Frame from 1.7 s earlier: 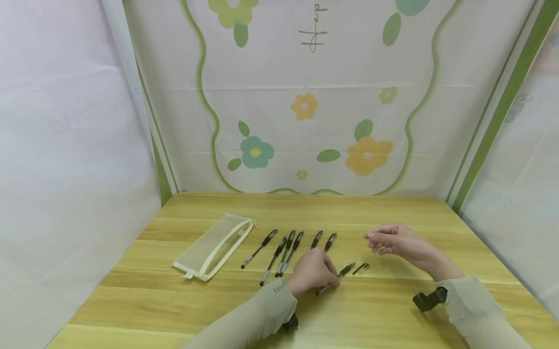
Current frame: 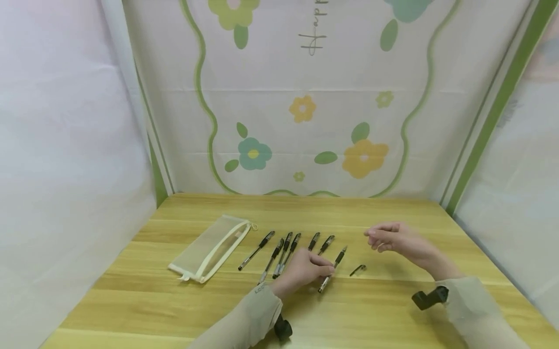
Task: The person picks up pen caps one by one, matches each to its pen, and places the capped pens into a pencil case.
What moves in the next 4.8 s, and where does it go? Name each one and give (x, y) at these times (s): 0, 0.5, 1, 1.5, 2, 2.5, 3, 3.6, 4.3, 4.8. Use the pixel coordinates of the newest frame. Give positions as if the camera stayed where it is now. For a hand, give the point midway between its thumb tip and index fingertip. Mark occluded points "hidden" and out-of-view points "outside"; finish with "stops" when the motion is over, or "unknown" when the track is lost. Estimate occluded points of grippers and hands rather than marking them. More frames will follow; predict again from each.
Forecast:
black gel pen: (333, 269) (330, 264) (329, 264) (330, 262) (329, 260) stops
clear pen cap with black clip: (358, 269) (358, 269) (358, 269) (357, 268) (356, 267) (354, 266) (354, 256) (359, 246) (360, 240) (355, 240)
left hand: (336, 273) (333, 267) (332, 265) (332, 264) (331, 262) (330, 263) (331, 264) (327, 262) stops
right hand: (369, 238) (373, 250) (367, 260) (363, 266) (361, 267) (361, 268) (362, 260) (369, 252) (370, 244) (361, 240)

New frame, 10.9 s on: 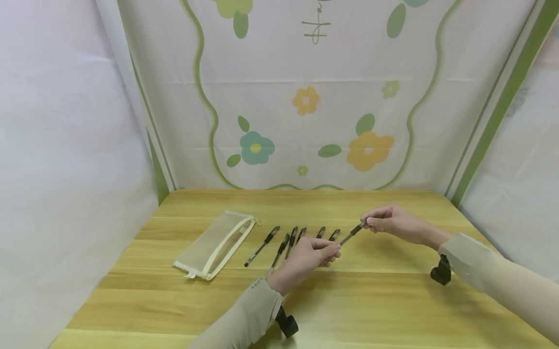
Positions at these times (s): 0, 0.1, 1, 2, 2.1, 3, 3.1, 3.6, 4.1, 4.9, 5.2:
black gel pen: (346, 239) (349, 239) (350, 249) (344, 250) (344, 250) (330, 250) stops
clear pen cap with black clip: (360, 226) (361, 227) (357, 234) (352, 236) (352, 237) (347, 238) stops
left hand: (342, 251) (344, 253) (344, 271) (338, 272) (337, 272) (309, 244) (288, 234) (231, 233) (228, 240) stops
right hand: (366, 224) (367, 224) (361, 229) (357, 235) (358, 235) (349, 227) (343, 231) (327, 242) (322, 251) stops

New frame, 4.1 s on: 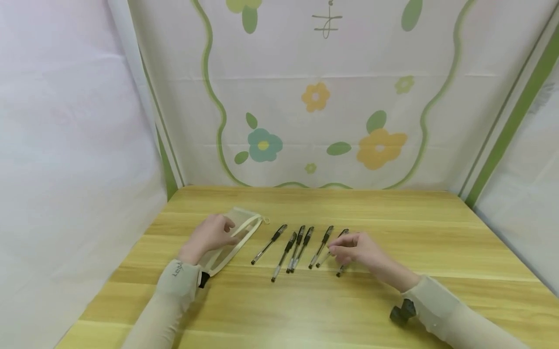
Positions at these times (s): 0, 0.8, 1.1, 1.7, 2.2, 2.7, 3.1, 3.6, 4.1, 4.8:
cream mesh pencil case: (226, 243) (225, 243) (226, 243) (230, 242) (227, 240) (227, 242) (226, 242) (227, 242) (225, 240) (223, 232)
black gel pen: (269, 244) (269, 244) (269, 244) (269, 244) (269, 244) (265, 246) (264, 243) (263, 243) (260, 243) (256, 244)
left hand: (235, 238) (234, 237) (234, 233) (236, 230) (233, 227) (234, 228) (234, 228) (235, 228) (231, 226) (219, 219)
right hand: (331, 251) (333, 252) (333, 251) (295, 234) (275, 232) (273, 232) (271, 230) (268, 232) (263, 233) (260, 242)

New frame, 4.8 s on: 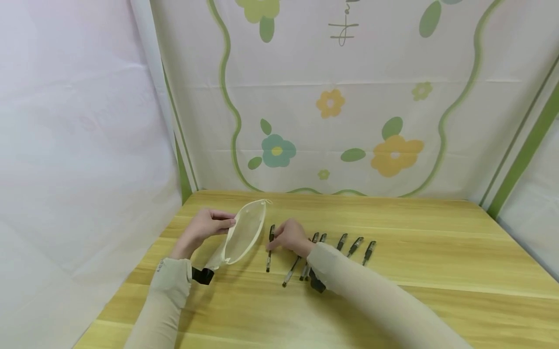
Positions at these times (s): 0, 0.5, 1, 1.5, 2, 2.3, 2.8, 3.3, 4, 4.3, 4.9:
cream mesh pencil case: (239, 236) (239, 235) (240, 238) (240, 238) (247, 241) (249, 246) (251, 247) (253, 241) stops
black gel pen: (270, 248) (278, 246) (282, 246) (287, 241) (282, 236) (273, 238) (262, 237) (251, 235) stops
left hand: (233, 222) (233, 222) (235, 223) (236, 224) (244, 227) (252, 229) (255, 230) (251, 225) stops
right hand: (274, 247) (274, 246) (278, 246) (285, 241) (280, 236) (272, 237) (267, 234) (298, 233) (310, 242) (308, 242) (301, 246)

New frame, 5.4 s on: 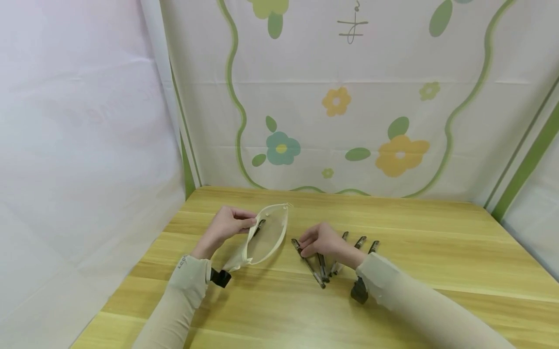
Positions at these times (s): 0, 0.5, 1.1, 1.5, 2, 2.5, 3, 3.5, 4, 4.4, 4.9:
black gel pen: (308, 263) (307, 263) (305, 266) (304, 268) (303, 267) (303, 265) (291, 250) (287, 242) (286, 244) (280, 242) (259, 235)
right hand: (301, 249) (298, 253) (296, 262) (295, 265) (296, 264) (294, 258) (287, 242) (285, 235) (284, 236) (280, 233) (281, 231)

